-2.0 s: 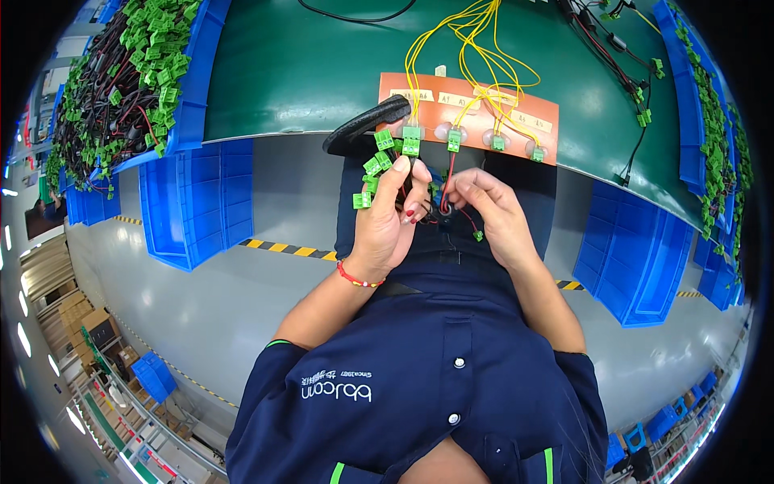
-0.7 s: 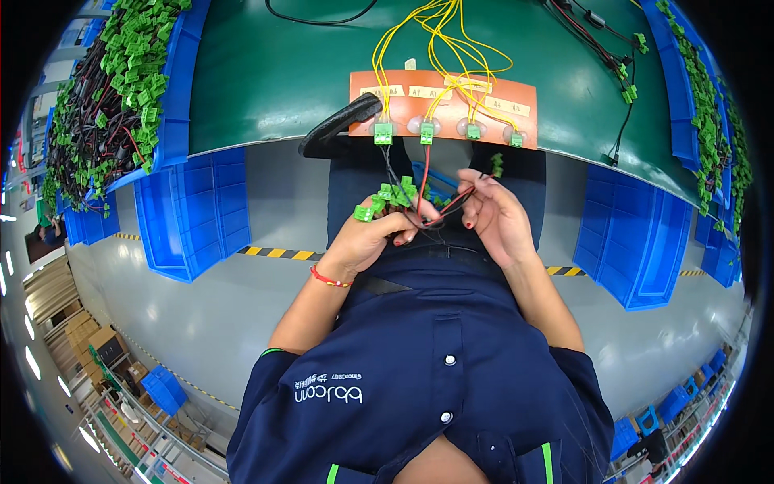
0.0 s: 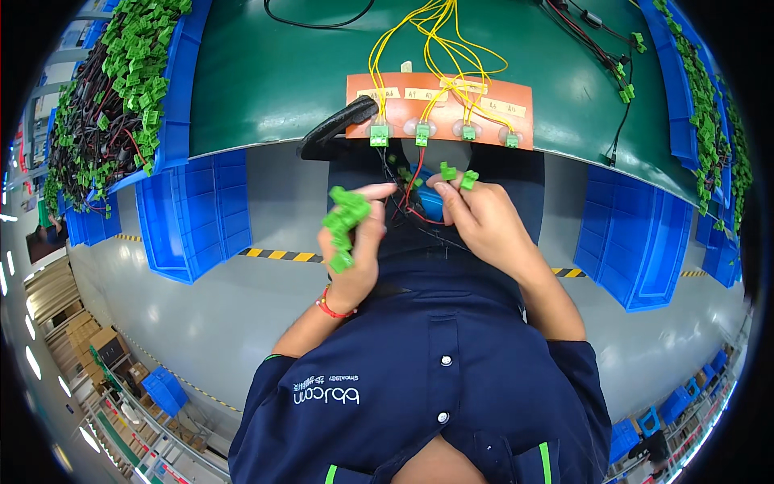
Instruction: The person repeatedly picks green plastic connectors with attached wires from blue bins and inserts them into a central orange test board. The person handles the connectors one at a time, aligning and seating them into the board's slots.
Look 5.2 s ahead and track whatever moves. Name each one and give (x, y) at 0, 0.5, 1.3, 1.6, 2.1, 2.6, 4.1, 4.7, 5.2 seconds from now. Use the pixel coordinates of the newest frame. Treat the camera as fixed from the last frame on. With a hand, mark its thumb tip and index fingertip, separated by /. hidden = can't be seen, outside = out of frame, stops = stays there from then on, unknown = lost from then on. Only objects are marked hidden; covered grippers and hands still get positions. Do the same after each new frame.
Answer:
bundle of wires with green connectors: (363, 218) (408, 197) (396, 190) (402, 208) (428, 233) (448, 227) (416, 216) (405, 208) (419, 205)
left hand: (381, 204)/(388, 189) (437, 198)/(442, 185) (417, 181)/(427, 174) (419, 212)/(431, 203) (436, 254)/(446, 237) (441, 248)/(459, 232) (435, 236)/(445, 231) (425, 219)/(437, 213) (447, 224)/(459, 219)
right hand: (444, 189)/(440, 193) (443, 206)/(433, 207) (458, 187)/(451, 188) (481, 162)/(464, 167) (476, 152)/(464, 157) (515, 168)/(490, 164) (521, 170)/(495, 176) (526, 171)/(516, 161) (471, 203)/(471, 164)

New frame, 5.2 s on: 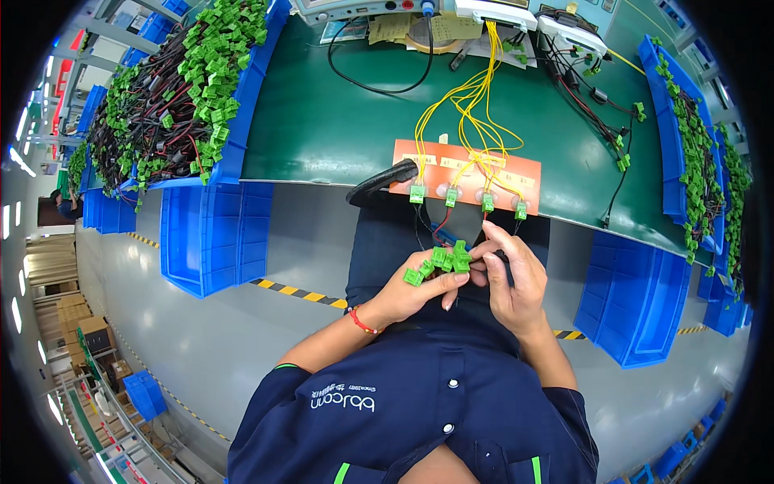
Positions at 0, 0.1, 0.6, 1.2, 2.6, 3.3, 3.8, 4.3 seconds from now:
bundle of wires with green connectors: (443, 254) (438, 249) (424, 224) (426, 248) (177, 82) hidden hidden hidden
bundle of wires with green connectors: hidden hidden hidden hidden hidden (712, 213) (730, 203) hidden
left hand: (463, 273)/(473, 270) (455, 266)/(468, 257) (430, 211)/(449, 211) (431, 239)/(438, 259) (179, 73)/(172, 60) (143, 111)/(139, 93) (161, 190)/(165, 168) (199, 212)/(209, 193)
right hand: (485, 256)/(488, 224) (512, 248)/(520, 214) (537, 242)/(530, 222) (464, 282)/(447, 292) (451, 279)/(447, 265) (716, 239)/(719, 217) (739, 196)/(737, 187) unknown

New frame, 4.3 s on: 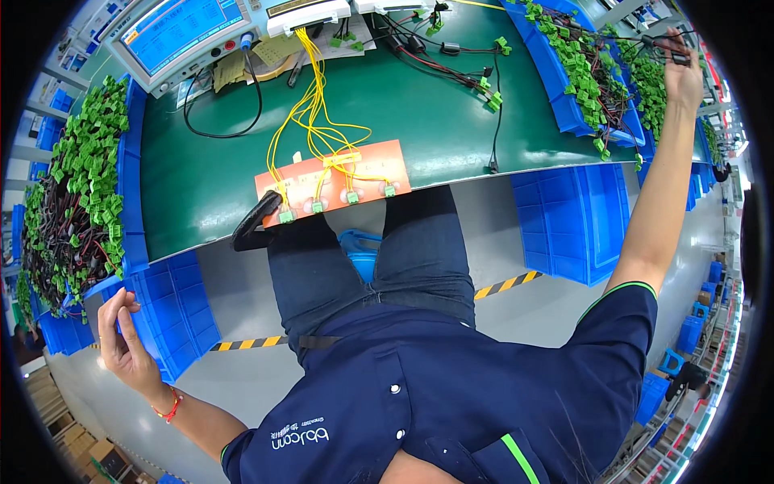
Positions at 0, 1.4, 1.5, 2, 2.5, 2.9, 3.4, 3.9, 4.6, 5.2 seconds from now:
bundle of wires with green connectors: (659, 51) (683, 125) (664, 122) (616, 129) (602, 153) (604, 149) (614, 189) (595, 185) (587, 195) (600, 197)
left hand: (121, 309)/(123, 290) (210, 280)/(216, 266) (220, 278)/(226, 264) (249, 276)/(256, 263) (257, 274)/(263, 262) (277, 268)/(284, 255) (309, 270)/(317, 259) (376, 284)/(388, 275) (381, 287)/(393, 277) (394, 287)/(406, 279)

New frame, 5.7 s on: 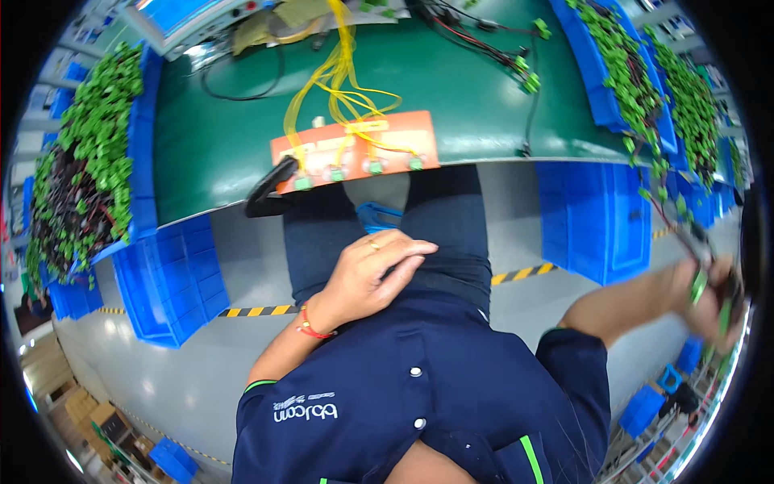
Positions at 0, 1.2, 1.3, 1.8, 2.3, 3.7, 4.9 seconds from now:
bundle of wires with green connectors: (708, 272) (411, 231) (417, 239) (412, 239) (410, 236) (365, 226) (376, 220)
left hand: (416, 261)/(430, 248) (310, 217)/(327, 200) (309, 216)/(331, 212) (314, 203)/(333, 201) (316, 204)/(331, 198) (344, 252)/(333, 288) (339, 232)/(342, 221)
right hand: (732, 329)/(733, 294) (443, 192)/(404, 205) (438, 193)/(402, 222) (409, 211)/(388, 243) (397, 220)/(378, 232) (348, 220)/(340, 237) (353, 222)/(343, 218)

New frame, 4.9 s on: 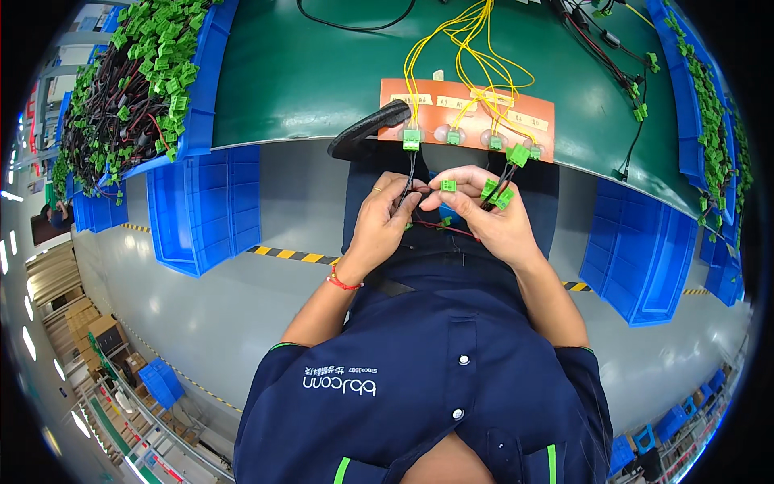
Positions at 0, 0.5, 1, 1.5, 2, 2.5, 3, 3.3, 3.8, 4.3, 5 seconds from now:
bundle of wires with green connectors: (466, 196) (463, 190) (462, 197) (462, 199) (483, 212) (490, 218) (495, 220) (485, 208) (482, 203) (495, 219) (497, 215)
left hand: (417, 198)/(422, 187) (432, 220)/(425, 216) (434, 233)/(436, 236) (434, 238)/(434, 245) (438, 233)/(439, 236) (436, 234)/(435, 250) (444, 237)/(442, 253) (441, 236)/(441, 248) (436, 230)/(440, 227) (441, 234)/(448, 227) (435, 229)/(440, 214)
right hand: (449, 192)/(437, 185) (451, 165)/(451, 174) (454, 165)/(455, 174) (454, 159)/(464, 180) (520, 186)/(516, 189) (520, 212)/(504, 213) (505, 194)/(491, 190) (495, 174)/(486, 178) (499, 165)/(489, 167) (531, 188)/(513, 182) (534, 177)/(519, 182)

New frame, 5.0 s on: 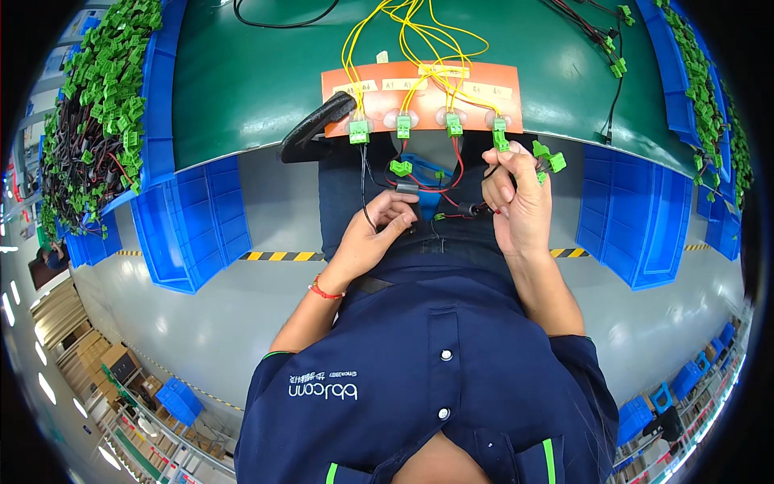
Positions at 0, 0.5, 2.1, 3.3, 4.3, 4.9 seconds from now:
bundle of wires with green connectors: (472, 196) (470, 196) (476, 190) (529, 206) (458, 188) (445, 193)
left hand: (409, 217)/(413, 200) (385, 226)/(385, 225) (380, 153)/(405, 142) (437, 281)/(429, 310) (447, 193)/(447, 172) (361, 158)/(383, 160)
right hand: (506, 151)/(490, 158) (506, 147)/(488, 157) (506, 181)/(501, 184) (606, 150)/(585, 148) (452, 176)/(429, 156) (477, 171)/(489, 195)

